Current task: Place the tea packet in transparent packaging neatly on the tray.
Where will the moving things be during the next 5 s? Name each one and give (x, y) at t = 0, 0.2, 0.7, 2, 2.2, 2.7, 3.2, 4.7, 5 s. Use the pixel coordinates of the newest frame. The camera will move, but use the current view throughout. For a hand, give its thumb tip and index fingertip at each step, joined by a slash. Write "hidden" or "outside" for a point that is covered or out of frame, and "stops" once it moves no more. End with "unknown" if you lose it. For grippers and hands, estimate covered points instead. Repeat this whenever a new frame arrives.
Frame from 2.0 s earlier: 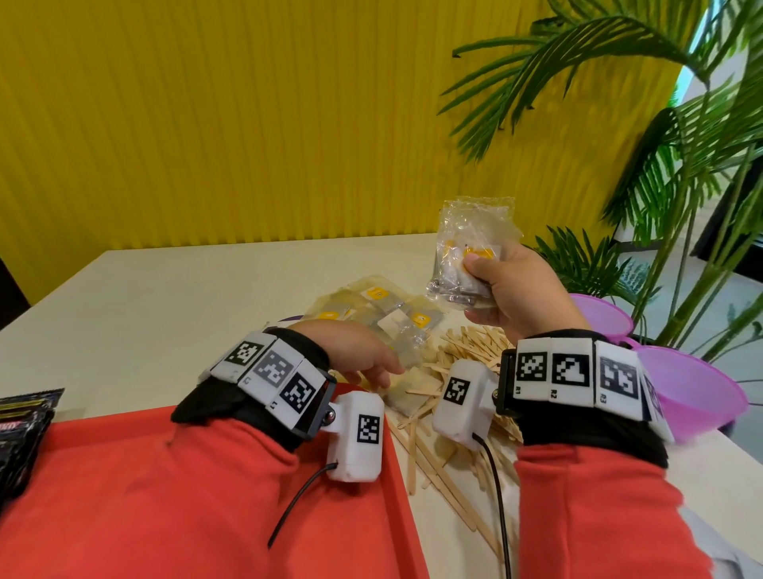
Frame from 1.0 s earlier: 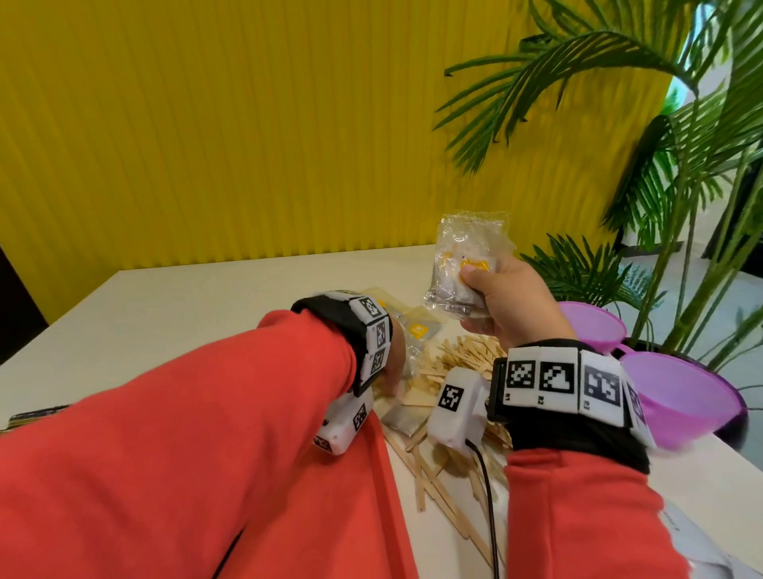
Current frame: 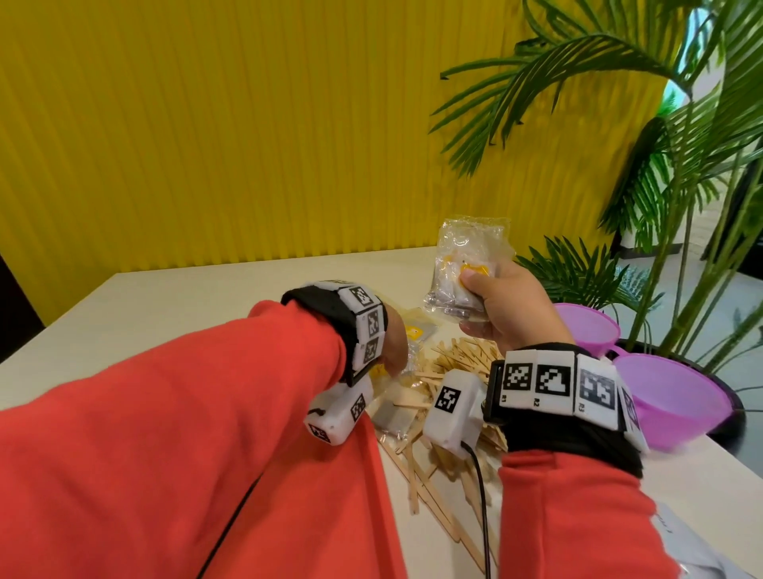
bunch of clear tea packets: (465, 270) (459, 272) (410, 294) (445, 284) (431, 294) (455, 275) (454, 274) (450, 265) (445, 274)
clear tea packet with yellow tag: (397, 412) (393, 368) hidden hidden hidden hidden hidden hidden hidden
clear tea packet with yellow tag: hidden hidden hidden (384, 345) (379, 305) hidden hidden hidden hidden
left hand: (398, 371)/(389, 365) (385, 331)/(379, 336) (413, 246)/(421, 255) (375, 338)/(365, 336) (381, 282)/(382, 279) (386, 326)/(376, 308) (376, 338)/(392, 333) unknown
right hand: (461, 267)/(462, 266) (455, 271)/(454, 271) (403, 294)/(390, 269) (449, 285)/(443, 266) (431, 293)/(420, 273) (459, 278)/(455, 257) (458, 275)/(457, 250) (455, 265)/(452, 238) (454, 268)/(453, 249)

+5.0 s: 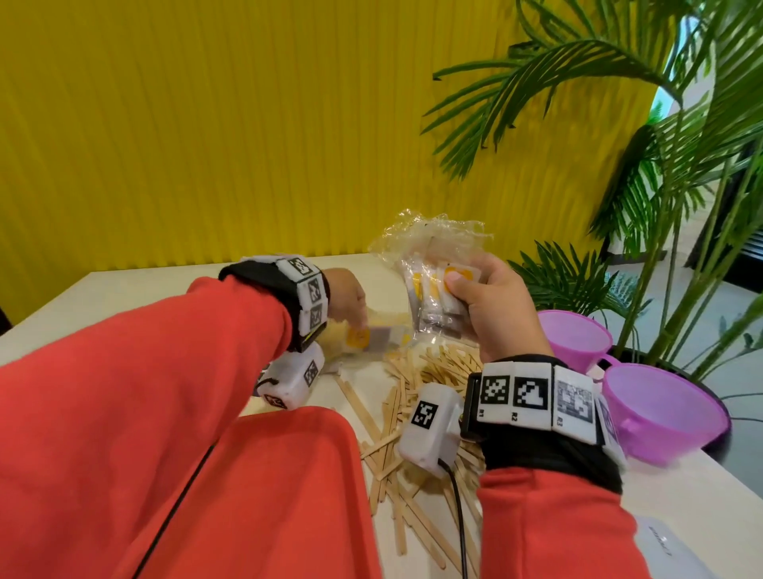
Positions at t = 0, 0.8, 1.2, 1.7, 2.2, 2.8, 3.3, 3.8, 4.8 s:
bunch of clear tea packets: (435, 278) (442, 288) (435, 295) (464, 280) (448, 286) (420, 295) (429, 290) (432, 286) (436, 296)
clear tea packet with yellow tag: (370, 338) (413, 287) (407, 297) hidden hidden hidden hidden hidden hidden
clear tea packet with yellow tag: hidden (378, 331) (378, 331) (395, 333) (402, 318) hidden hidden hidden hidden
clear tea packet with yellow tag: hidden hidden hidden hidden hidden hidden hidden (331, 347) (373, 300)
left hand: (363, 327)/(358, 326) (420, 253)/(425, 263) (401, 274)/(407, 271) (375, 342)/(377, 320) (388, 317)/(379, 311) (397, 235)/(389, 261) (345, 389)/(344, 338) (329, 324)/(333, 329) (372, 261)/(373, 256)
right hand: (444, 272)/(444, 253) (451, 276)/(450, 264) (439, 283)/(435, 272) (478, 272)/(482, 258) (460, 278)/(460, 253) (433, 278)/(427, 267) (446, 273)/(437, 260) (449, 269)/(444, 257) (450, 278)/(444, 260)

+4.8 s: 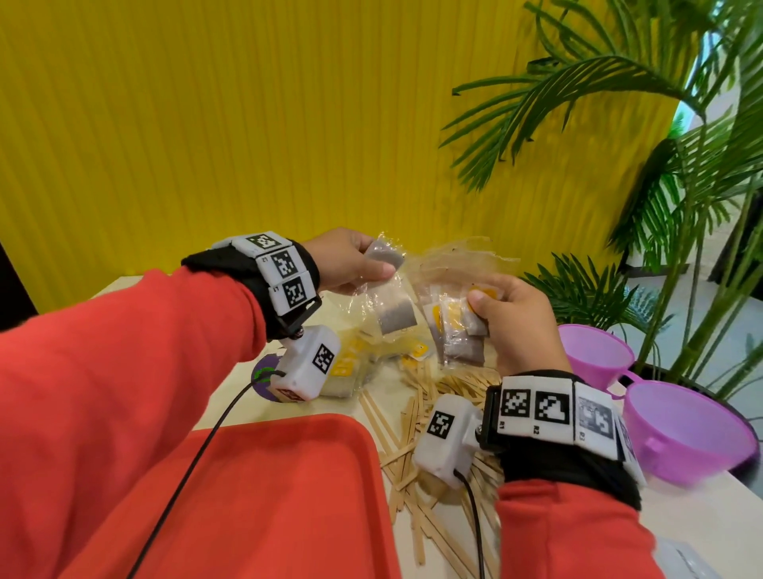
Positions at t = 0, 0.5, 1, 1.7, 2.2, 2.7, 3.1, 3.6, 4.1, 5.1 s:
bunch of clear tea packets: (457, 308) (449, 313) (423, 326) (468, 288) (462, 290) (467, 293) (464, 291) (475, 291) (477, 291) (353, 277)
clear tea packet with yellow tag: (393, 310) (393, 281) hidden hidden hidden hidden hidden hidden hidden hidden
clear tea packet with yellow tag: (383, 257) (375, 230) (424, 235) (398, 238) (411, 290) (410, 282) (422, 291) (430, 295) (432, 294) hidden
clear tea packet with yellow tag: hidden hidden hidden hidden hidden hidden hidden (385, 337) (381, 335) (317, 236)
left hand: (393, 273)/(394, 267) (391, 238)/(374, 236) (441, 213)/(420, 259) (382, 229)/(404, 227) (432, 258)/(427, 263) (409, 260)/(421, 237) (409, 278)/(445, 250) (375, 368)/(385, 313) (382, 323)/(386, 328) (336, 189)/(333, 219)
right hand: (470, 291)/(465, 273) (461, 294)/(452, 276) (424, 304)/(412, 289) (478, 277)/(482, 253) (468, 278)/(476, 256) (477, 282)/(480, 260) (474, 282)/(474, 256) (486, 286)/(495, 265) (490, 284)/(490, 263) (373, 267)/(366, 232)

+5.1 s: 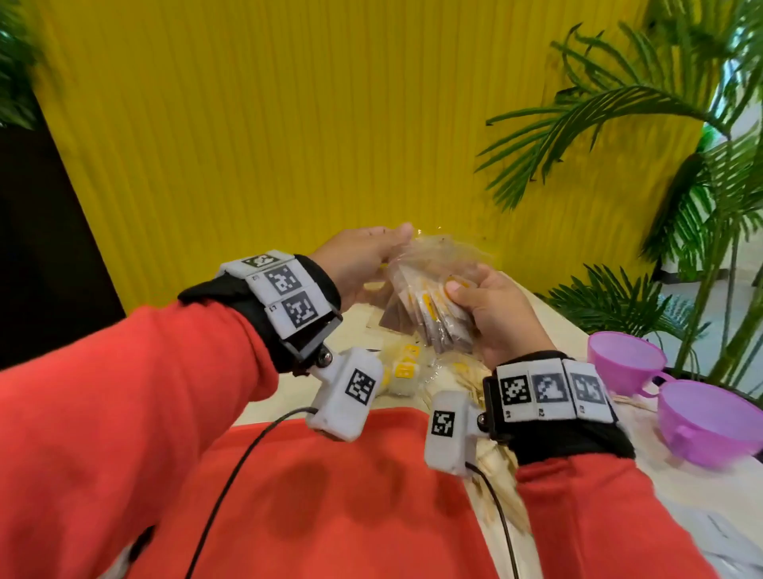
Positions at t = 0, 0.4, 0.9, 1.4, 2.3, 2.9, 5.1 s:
bunch of clear tea packets: (429, 296) (342, 381) (309, 465) (302, 491) (233, 480) (211, 501) (204, 498)
left hand: (417, 229)/(415, 252) (357, 423)/(334, 385) (306, 510)/(320, 433) (291, 490)/(310, 455) (207, 440)/(219, 426) (208, 467)/(219, 446) (182, 407)/(190, 398)
right hand: (442, 287)/(439, 261) (357, 382)/(357, 365) (323, 475)/(297, 445) (297, 526)/(290, 496) (225, 549)/(283, 469) (198, 563)/(221, 540) (229, 566)/(225, 573)

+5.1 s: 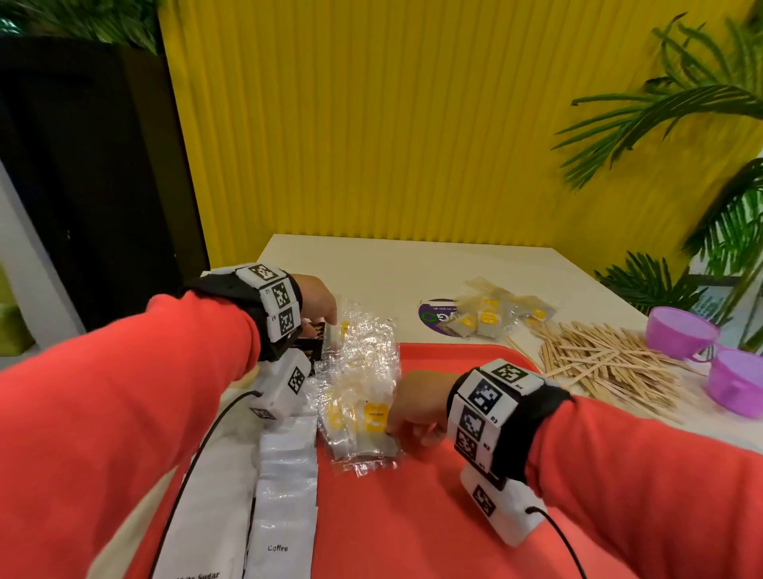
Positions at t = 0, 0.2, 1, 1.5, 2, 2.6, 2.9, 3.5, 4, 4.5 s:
bunch of clear tea packets: (360, 388) (362, 388) (363, 386) (363, 395) (365, 397) (367, 410) (368, 419) (368, 423) stops
left hand: (331, 320)/(327, 316) (322, 324)/(320, 323) (331, 378)/(326, 363) (347, 306)/(325, 311) (371, 331)/(340, 341) (356, 313)/(342, 331) (346, 289)/(325, 308) (355, 298)/(345, 319) (369, 297)/(343, 304) (371, 297)/(343, 310)
right hand: (393, 433)/(399, 434) (400, 432)/(407, 434) (383, 426)/(391, 430) (384, 440)/(390, 446) (387, 453)/(393, 456) (391, 311)/(390, 339) (398, 309)/(391, 338) (388, 300)/(385, 331) (383, 305)/(367, 347) (388, 314)/(363, 345)

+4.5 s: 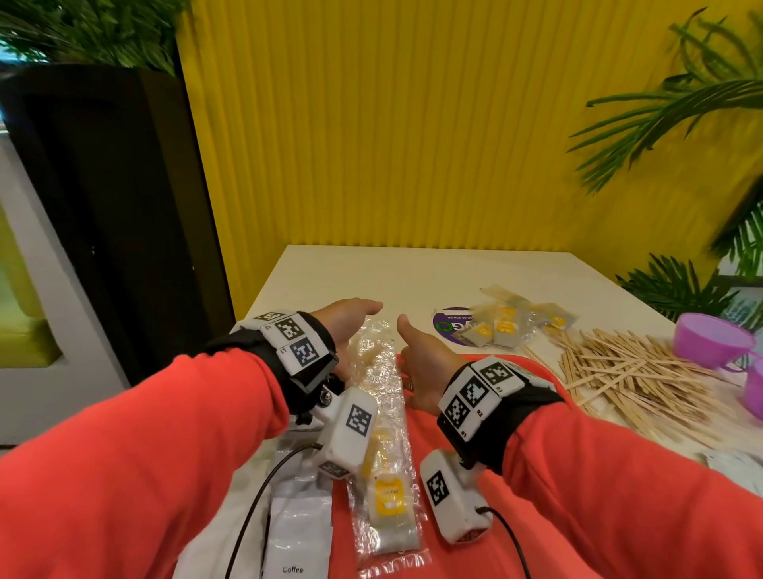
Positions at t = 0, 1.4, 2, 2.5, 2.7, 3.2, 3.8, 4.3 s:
bunch of clear tea packets: (384, 442) (379, 451) (384, 449) (377, 454) (374, 455) (381, 458) stops
left hand: (384, 308)/(356, 321) (391, 407)/(384, 374) (376, 542)/(360, 479) (349, 411)/(365, 380) (355, 349)/(343, 344) (371, 316)/(350, 331) (367, 303)/(343, 317) (374, 295)/(347, 313)
right hand: (402, 325)/(377, 357) (406, 356)/(412, 397) (407, 396)/(418, 451) (411, 382)/(423, 428) (412, 344)/(419, 387) (397, 317)/(395, 342) (389, 306)/(391, 336) (386, 298)/(391, 328)

